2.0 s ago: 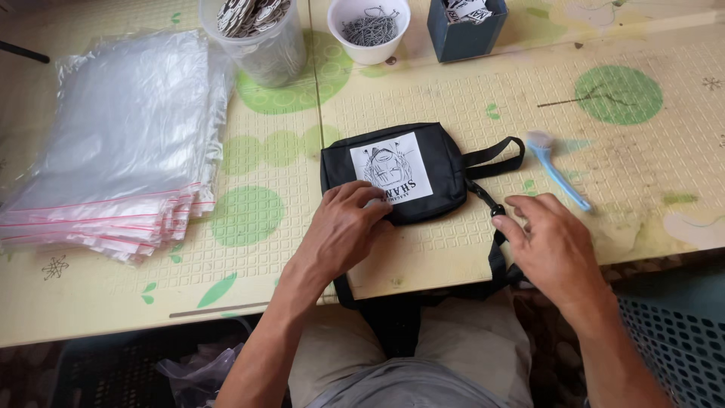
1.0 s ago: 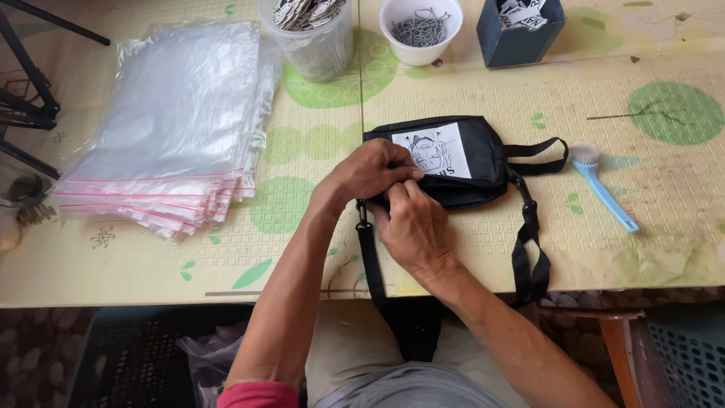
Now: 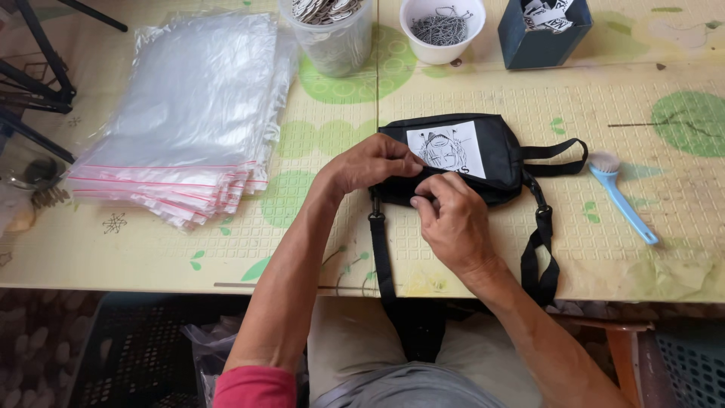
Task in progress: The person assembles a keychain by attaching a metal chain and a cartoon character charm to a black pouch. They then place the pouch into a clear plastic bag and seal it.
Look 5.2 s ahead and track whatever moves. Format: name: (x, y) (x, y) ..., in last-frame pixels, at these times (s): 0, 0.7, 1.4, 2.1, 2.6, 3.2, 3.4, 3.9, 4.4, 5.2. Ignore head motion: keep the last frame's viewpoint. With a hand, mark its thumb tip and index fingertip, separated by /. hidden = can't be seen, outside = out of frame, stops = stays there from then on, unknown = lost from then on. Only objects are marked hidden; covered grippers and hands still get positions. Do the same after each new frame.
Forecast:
left hand: (424, 169)/(422, 175) (416, 167)/(418, 170) (428, 148)/(423, 174) (429, 149)/(424, 179) (426, 167)/(418, 177) (456, 191)/(448, 190) (455, 185)/(443, 182) (451, 192)/(443, 191) (480, 216)/(471, 184) (469, 194)/(458, 170)
right hand: (414, 197)/(418, 191) (372, 188)/(376, 184) (381, 186)/(376, 184) (388, 192)/(383, 191) (444, 214)/(442, 213) (513, 231)/(528, 222) (490, 207)/(486, 198) (496, 182)/(515, 161) (515, 171)/(518, 152) (517, 188)/(520, 156)

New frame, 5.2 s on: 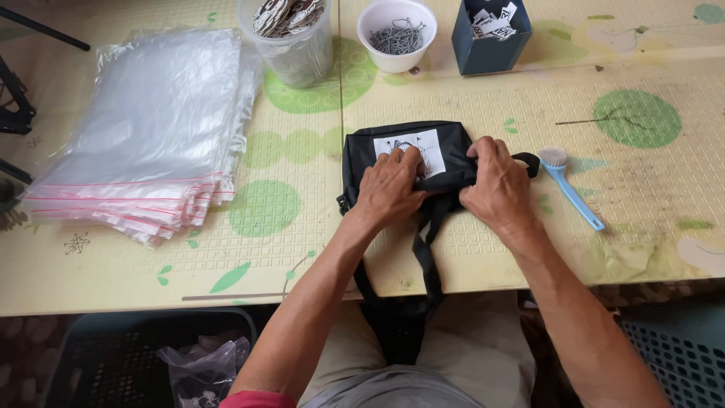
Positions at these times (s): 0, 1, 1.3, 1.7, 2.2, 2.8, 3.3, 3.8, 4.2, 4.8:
left hand: (429, 194)/(417, 172) (423, 189)/(414, 173) (417, 186)/(416, 165) (420, 189)/(415, 173) (425, 194)/(418, 174) (424, 191)/(422, 170) (424, 186)/(426, 172) (431, 193)/(429, 171) (430, 184)/(438, 172) (431, 190)/(434, 178)
right hand: (474, 186)/(474, 156) (479, 183)/(477, 157) (451, 200)/(475, 158) (470, 177)/(483, 153) (443, 195)/(471, 142) (477, 181)/(471, 146) (481, 172)/(479, 143) (476, 188)/(478, 139) (471, 181)/(462, 141) (473, 190)/(475, 150)

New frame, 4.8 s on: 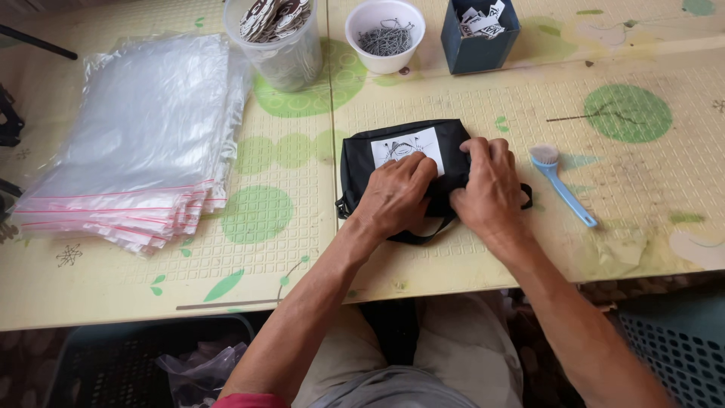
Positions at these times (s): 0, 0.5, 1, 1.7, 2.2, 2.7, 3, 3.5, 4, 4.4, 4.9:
left hand: (423, 192)/(425, 179) (428, 206)/(422, 179) (402, 187)/(399, 190) (384, 219)/(384, 211) (382, 219)/(385, 213) (379, 216)/(379, 211) (375, 215)/(371, 209) (423, 212)/(417, 202) (418, 200)/(412, 198) (424, 203)/(417, 202) (414, 202)/(413, 201)
right hand: (464, 191)/(465, 150) (459, 204)/(474, 155) (472, 212)/(481, 170) (387, 220)/(403, 220) (397, 215)/(405, 209) (398, 214)/(402, 218) (433, 214)/(448, 212) (443, 202)/(454, 159) (446, 209)/(451, 159) (452, 197)/(453, 153) (467, 185)/(450, 160)

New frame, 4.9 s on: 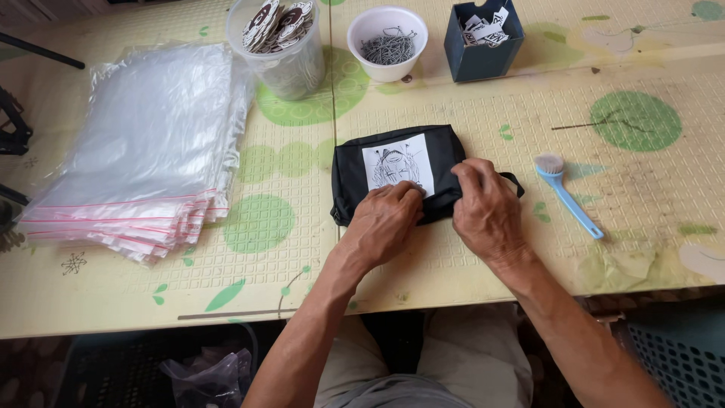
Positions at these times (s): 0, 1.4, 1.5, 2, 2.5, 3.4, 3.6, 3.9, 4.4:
left hand: (418, 212)/(416, 211) (418, 213)/(418, 212) (417, 214)/(420, 211) (422, 215)/(421, 212) (419, 213)/(420, 210) (408, 217)/(416, 215) (404, 218)/(406, 215) (420, 221)/(411, 206) (422, 219)/(434, 213)
right hand: (471, 195)/(454, 170) (465, 206)/(486, 193) (466, 206)/(474, 208) (453, 204)/(457, 212) (428, 213)/(440, 214) (463, 208)/(472, 216) stops

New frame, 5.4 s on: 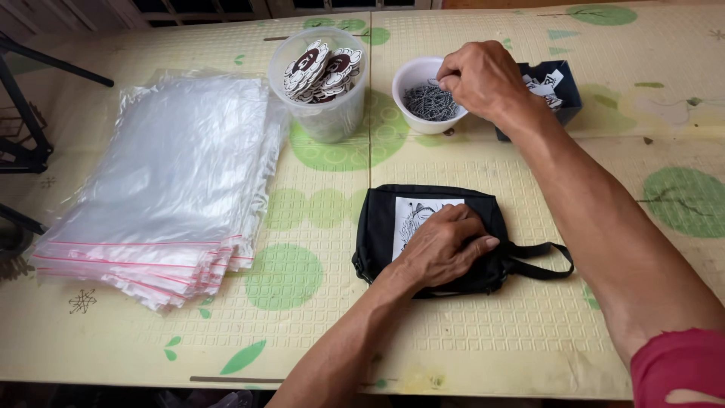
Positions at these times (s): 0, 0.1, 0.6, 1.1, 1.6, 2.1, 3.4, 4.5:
small metal ball chain: hidden hidden (434, 83) (460, 39) (464, 206) (463, 206) (453, 203) (451, 197)
left hand: (494, 242)/(478, 245) (491, 236)/(481, 238) (485, 231)/(471, 237) (473, 204)/(470, 212) (451, 188)/(457, 173) (460, 208)/(459, 193) (465, 217)/(454, 196) (440, 188)/(438, 189)
right hand: (442, 84)/(438, 78) (435, 84)/(436, 82) (440, 90)/(439, 85) (462, 29)/(466, 29) (465, 198)/(475, 175) (467, 190)/(481, 180) (462, 191)/(476, 185) (458, 204)/(471, 198)

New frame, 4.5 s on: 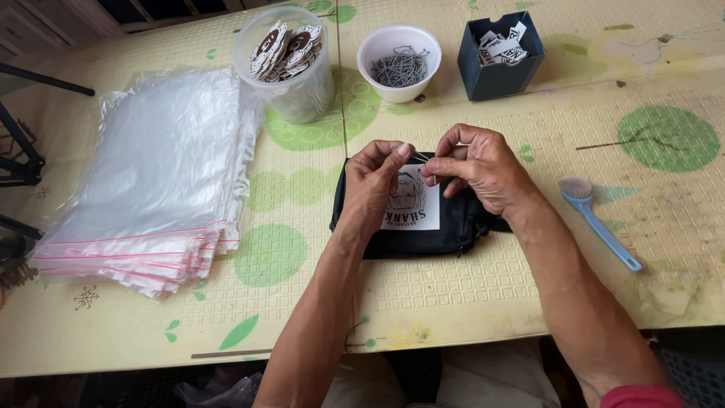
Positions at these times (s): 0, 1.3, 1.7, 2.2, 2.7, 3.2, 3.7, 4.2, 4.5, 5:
small metal ball chain: (418, 159) (416, 164) (418, 166) (414, 170) (446, 208) (463, 227) (459, 236) (457, 235) (459, 236) (487, 245)
left hand: (407, 151)/(406, 153) (406, 151)/(381, 150) (412, 155)/(387, 155) (417, 156)/(397, 166) (443, 202)/(422, 212) (450, 219)/(434, 221) (453, 230)/(430, 219) (446, 226)/(427, 217) (451, 228)/(431, 220) (450, 255)/(450, 237)
right hand: (424, 164)/(438, 157) (427, 170)/(434, 164) (431, 170)/(429, 163) (412, 169)/(416, 153) (450, 211)/(445, 204) (473, 229)/(470, 231) (467, 238)/(465, 239) (461, 240)/(463, 232) (466, 240)/(463, 242) (494, 246)/(492, 248)

